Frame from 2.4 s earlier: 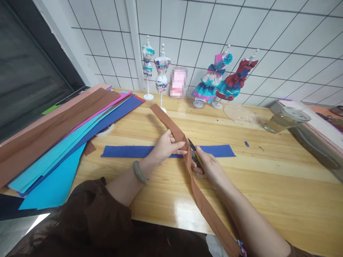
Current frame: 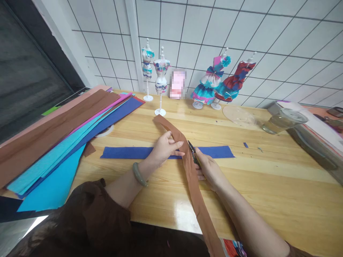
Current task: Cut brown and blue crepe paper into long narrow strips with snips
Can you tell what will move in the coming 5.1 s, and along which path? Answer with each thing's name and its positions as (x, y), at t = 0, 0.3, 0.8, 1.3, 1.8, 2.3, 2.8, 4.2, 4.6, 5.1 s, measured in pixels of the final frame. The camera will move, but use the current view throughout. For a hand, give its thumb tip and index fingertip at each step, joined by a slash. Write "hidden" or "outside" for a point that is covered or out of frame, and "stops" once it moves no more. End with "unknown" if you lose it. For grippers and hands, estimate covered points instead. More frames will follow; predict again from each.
left hand: (186, 143)/(182, 136) (189, 146)/(185, 139) (188, 146)/(185, 137) (185, 141)/(184, 140) (183, 140)/(183, 143) stops

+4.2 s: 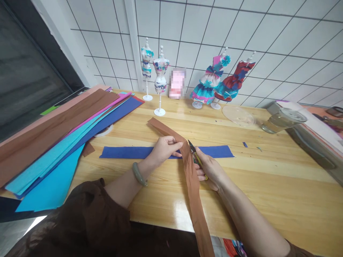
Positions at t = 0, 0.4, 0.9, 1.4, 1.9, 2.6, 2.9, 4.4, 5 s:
long brown crepe paper strip: (192, 177) (193, 176) (192, 177) (187, 175) (187, 178) (181, 175) (180, 175) stops
black and yellow snips: (196, 156) (195, 156) (194, 155) (199, 155) (196, 153) (198, 149) (195, 149) (191, 158) (191, 157)
left hand: (185, 144)/(185, 143) (185, 144)/(185, 145) (184, 144)/(184, 143) (180, 139)/(179, 138) (184, 142)/(185, 141) (189, 145)/(187, 142) (182, 139)/(176, 140) (174, 131)/(171, 129) (175, 132)/(171, 130)
right hand: (194, 147)/(189, 160) (194, 148)/(188, 161) (194, 148)/(192, 162) (201, 145)/(194, 160) (186, 160)/(192, 160) (185, 152)/(189, 155) (182, 155)/(186, 153) (194, 152)/(192, 162) (193, 152)/(192, 162)

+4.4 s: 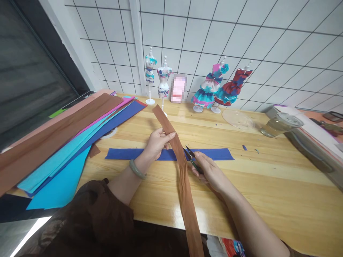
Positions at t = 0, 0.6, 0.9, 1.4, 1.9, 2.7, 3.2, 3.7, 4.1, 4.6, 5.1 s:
long brown crepe paper strip: (183, 178) (183, 178) (183, 178) (184, 177) (185, 177) (185, 176) (184, 176) (182, 176) (184, 176) (184, 176) (182, 172)
left hand: (176, 134)/(173, 132) (177, 135)/(174, 133) (178, 135)/(174, 133) (181, 138)/(178, 135) (184, 141)/(182, 137) (184, 142)/(182, 136) (184, 142)/(182, 136) (187, 145)/(185, 138) (187, 145)/(184, 139) (186, 144)/(184, 138) (185, 140)/(185, 139)

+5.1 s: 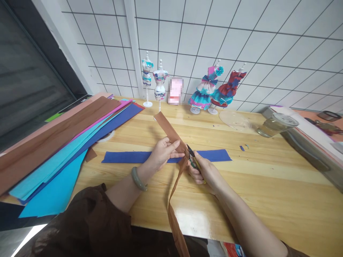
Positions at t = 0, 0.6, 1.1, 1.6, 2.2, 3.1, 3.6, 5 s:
long brown crepe paper strip: (180, 174) (179, 174) (181, 174) (181, 175) (182, 175) (182, 175) (183, 174) (186, 168)
left hand: (182, 142)/(182, 141) (182, 145)/(185, 144) (184, 148)/(183, 143) (185, 147)/(182, 143) (185, 150)/(182, 145) (184, 145)/(181, 143) (184, 146)/(183, 143) (187, 150)/(184, 147)
right hand: (193, 151)/(190, 165) (193, 151)/(189, 165) (194, 151)/(191, 165) (194, 150)/(193, 166) (194, 150)/(193, 165) (193, 152)/(194, 168) stops

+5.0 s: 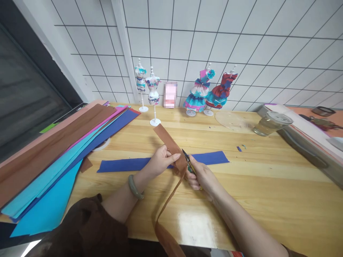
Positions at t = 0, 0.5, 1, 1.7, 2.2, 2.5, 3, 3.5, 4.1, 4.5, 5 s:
left hand: (182, 156)/(180, 152) (182, 154)/(181, 152) (183, 156)/(183, 155) (182, 157)/(184, 157) (183, 158)/(184, 158) (176, 147)/(180, 148) (179, 151)/(178, 148) (180, 152)/(179, 148) (181, 153)/(179, 150) (181, 154)/(179, 150) (183, 157)/(183, 154)
right hand: (190, 155)/(193, 174) (191, 155)/(190, 173) (190, 155)/(191, 172) (190, 156)/(189, 172) (189, 156)/(188, 170) (188, 156)/(188, 171) (188, 156)/(190, 173) (189, 155)/(186, 170) (189, 155)/(189, 171) (189, 155)/(188, 170) (189, 154)/(186, 169)

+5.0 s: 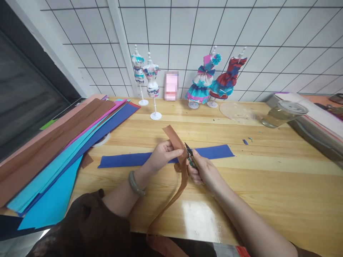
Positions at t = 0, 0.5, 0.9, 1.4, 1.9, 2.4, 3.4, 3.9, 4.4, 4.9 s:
left hand: (185, 152)/(184, 149) (185, 153)/(185, 149) (184, 153)/(184, 149) (180, 146)/(180, 145) (184, 150)/(185, 149) (184, 150)/(185, 150) (183, 151)/(184, 149) (187, 154)/(188, 154) stops

